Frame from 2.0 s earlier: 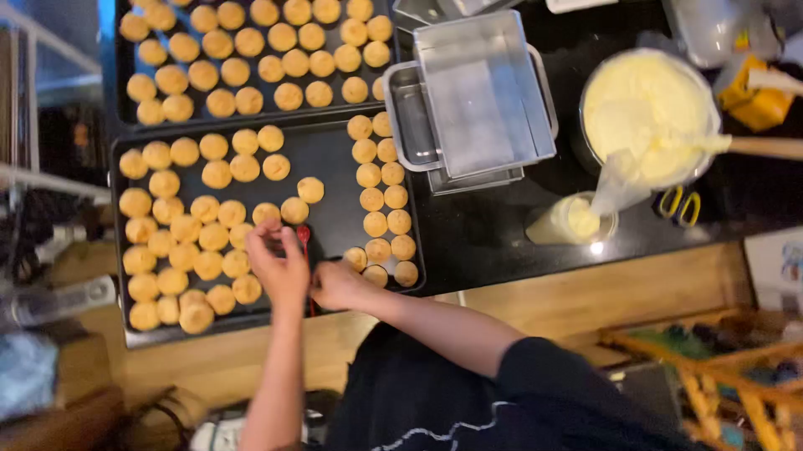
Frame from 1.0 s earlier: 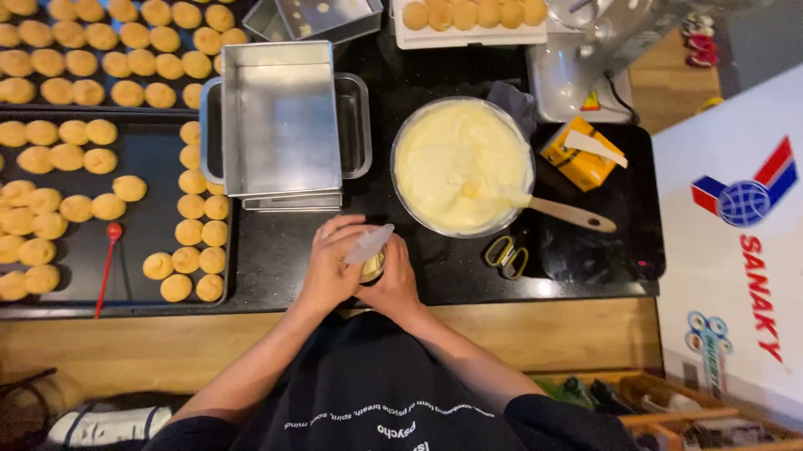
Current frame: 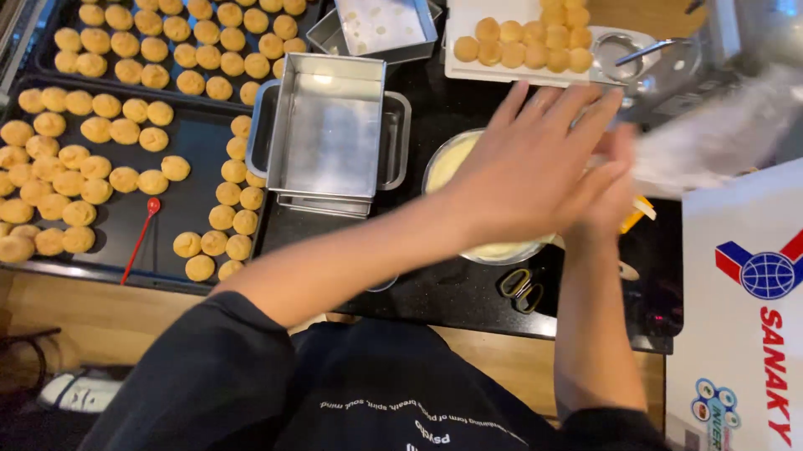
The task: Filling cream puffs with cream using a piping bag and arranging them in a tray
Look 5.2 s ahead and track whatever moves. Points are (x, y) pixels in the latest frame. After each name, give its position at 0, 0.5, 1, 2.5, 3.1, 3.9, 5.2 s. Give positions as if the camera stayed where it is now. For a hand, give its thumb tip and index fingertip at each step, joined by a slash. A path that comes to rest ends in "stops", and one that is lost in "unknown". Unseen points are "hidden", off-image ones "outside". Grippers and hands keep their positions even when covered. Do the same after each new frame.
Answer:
cream-filled piping bag: (627, 169) (583, 198) (586, 220) (590, 223) (567, 227) (565, 233) (565, 242)
round golden cream puff: (230, 271) (230, 271) (230, 271) (323, 205) (456, 189) (450, 202) (458, 211)
left hand: (619, 165)/(616, 93) (536, 229)/(559, 211) (464, 190)/(469, 169) (323, 203)/(305, 188) (439, 189)/(448, 167) (457, 227)/(447, 180) (467, 237)/(456, 190)
right hand: (621, 130)/(599, 116) (655, 154)/(579, 121) (683, 212)/(641, 223) (661, 226)/(647, 244) (684, 235)/(643, 254) (694, 217)/(646, 251) (681, 228)/(644, 261)

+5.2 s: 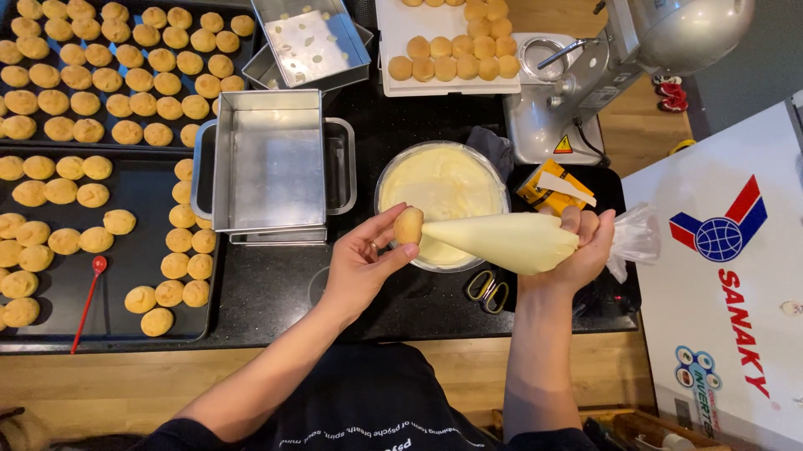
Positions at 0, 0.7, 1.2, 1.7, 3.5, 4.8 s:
cream-filled piping bag: (514, 241) (539, 256) (578, 281) (565, 276) (541, 228) (462, 244)
round golden cream puff: (408, 227) (418, 232) (436, 239) (435, 282) (300, 115) (300, 115)
round golden cream puff: (196, 293) (196, 293) (196, 293) (196, 293) (194, 290) (344, 228)
left hand: (417, 251)/(401, 207) (424, 253)/(415, 215) (438, 260)/(436, 229) (431, 301)/(439, 277) (202, 291)/(190, 284) (335, 241)/(337, 211)
right hand: (611, 214)/(583, 249) (642, 250)/(604, 273) (682, 290)/(645, 309) (664, 283)/(634, 295) (597, 174)/(572, 159) (563, 224)/(528, 253)

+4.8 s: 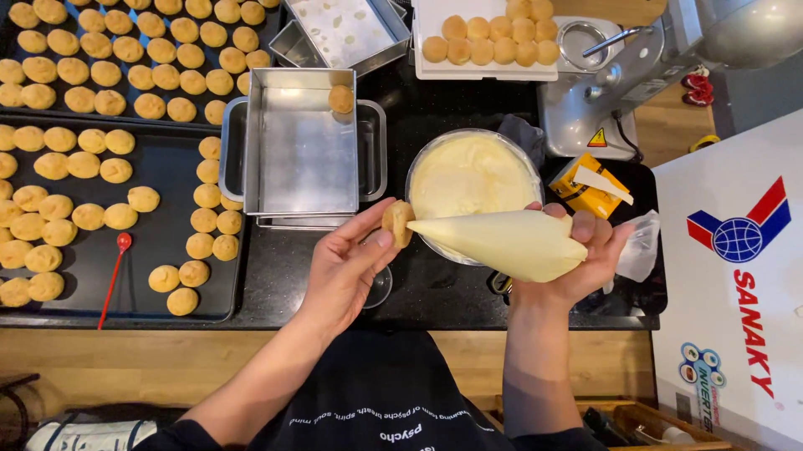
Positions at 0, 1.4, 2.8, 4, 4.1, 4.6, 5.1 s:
cream-filled piping bag: (514, 243) (535, 256) (571, 269) (551, 233) (549, 229) (568, 252) (528, 240)
round golden cream puff: (398, 223) (430, 233) (414, 205) (339, 127) stops
round golden cream puff: (226, 247) (226, 247) (226, 247) (228, 245) (232, 244) (204, 240) (414, 211)
left hand: (391, 237)/(389, 204) (430, 250)/(420, 215) (410, 206)/(405, 184) (228, 255)/(217, 244) (237, 250)/(223, 240) (211, 242)/(199, 241) (403, 218)/(401, 188)
right hand: (626, 228)/(587, 257) (645, 234)/(611, 269) (669, 274)/(642, 297) unknown

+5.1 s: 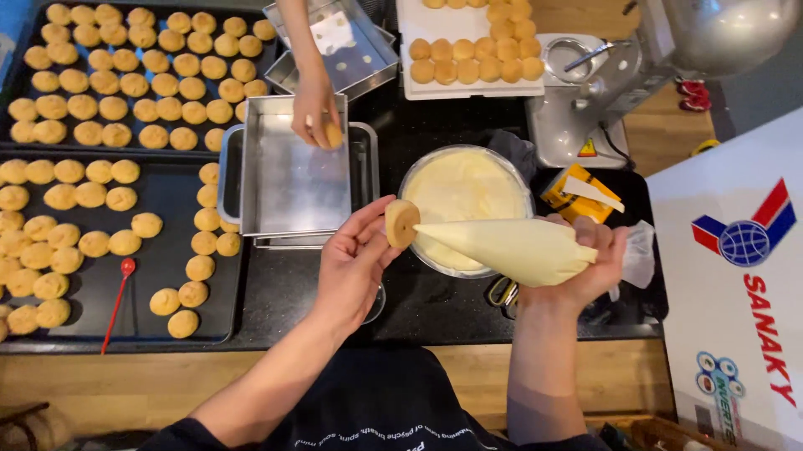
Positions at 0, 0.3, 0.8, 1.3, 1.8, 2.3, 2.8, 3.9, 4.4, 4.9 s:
cream-filled piping bag: (517, 248) (524, 252) (518, 257) (522, 256) (524, 259) (522, 260) (523, 262) (554, 270) (576, 280) (581, 281)
round golden cream puff: (401, 223) (407, 224) (411, 229) (413, 231) (417, 232) (418, 235) (420, 235) (332, 142) (428, 247) (402, 243)
left hand: (389, 230)/(387, 201) (398, 231)/(397, 203) (404, 242)/(402, 213) (406, 242)/(402, 215) (413, 243)/(409, 216) (416, 243)/(412, 219) (419, 249)/(411, 220) (329, 134)/(333, 135) (434, 264)/(434, 237) (409, 252)/(413, 232)
right hand: (627, 233)/(596, 258) (633, 235)/(598, 268) (637, 228)/(598, 268) (631, 227)/(599, 265) (636, 234)/(601, 270) (632, 227)/(598, 268) (628, 233)/(597, 270) (646, 262)/(626, 286) (669, 278)/(648, 303) (673, 280)/(655, 307)

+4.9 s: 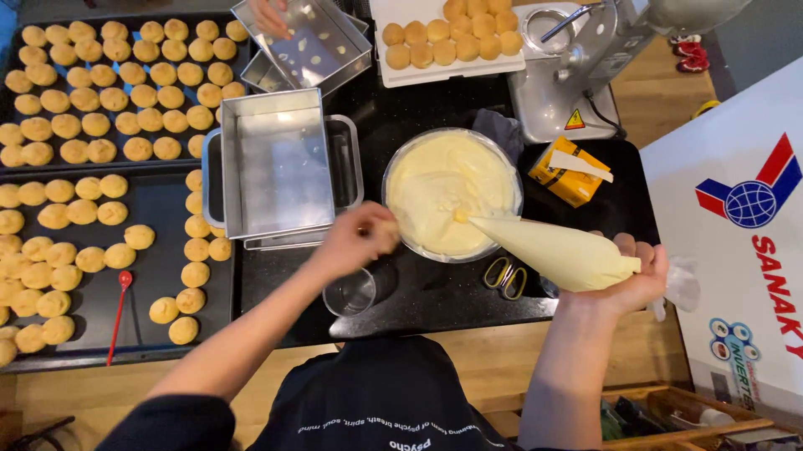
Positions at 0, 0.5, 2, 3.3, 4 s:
cream-filled piping bag: (565, 253) (549, 237) (528, 248) stops
round golden cream puff: (384, 231) (330, 181) (420, 219) (432, 223) (433, 230)
left hand: (390, 238)/(393, 218) (307, 170)/(340, 168) (404, 196)/(416, 215) (431, 227)/(431, 201) (431, 234)/(430, 209)
right hand: (657, 243)/(639, 272) (636, 225)/(617, 251) (632, 240)/(598, 267) (637, 235)/(597, 266) (624, 221)/(594, 254)

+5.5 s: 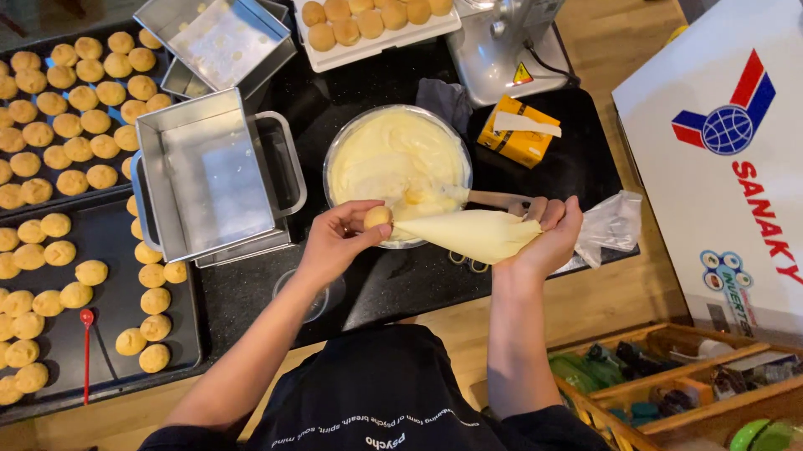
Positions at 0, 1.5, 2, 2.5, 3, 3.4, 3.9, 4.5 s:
cream-filled piping bag: (479, 233) (530, 255) (529, 239) (513, 228) (480, 211) (320, 107) (375, 110) (429, 157)
round golden cream puff: (378, 220) (407, 243) (262, 179) (217, 148) (201, 168) (201, 171) (201, 171) hidden
left hand: (391, 232)/(380, 201) (398, 261)/(414, 243) (267, 190)/(262, 163) (230, 153)/(217, 137) (227, 154)/(211, 124) (328, 85)/(380, 82) (384, 84)/(415, 157) (407, 215)/(385, 142)
right hand: (574, 195)/(549, 231) (638, 231)/(600, 263) (627, 215)/(603, 249) (602, 199)/(584, 235) (574, 154)/(541, 199) (337, 165)/(345, 150) (381, 161)/(403, 102) (479, 115)/(431, 122)

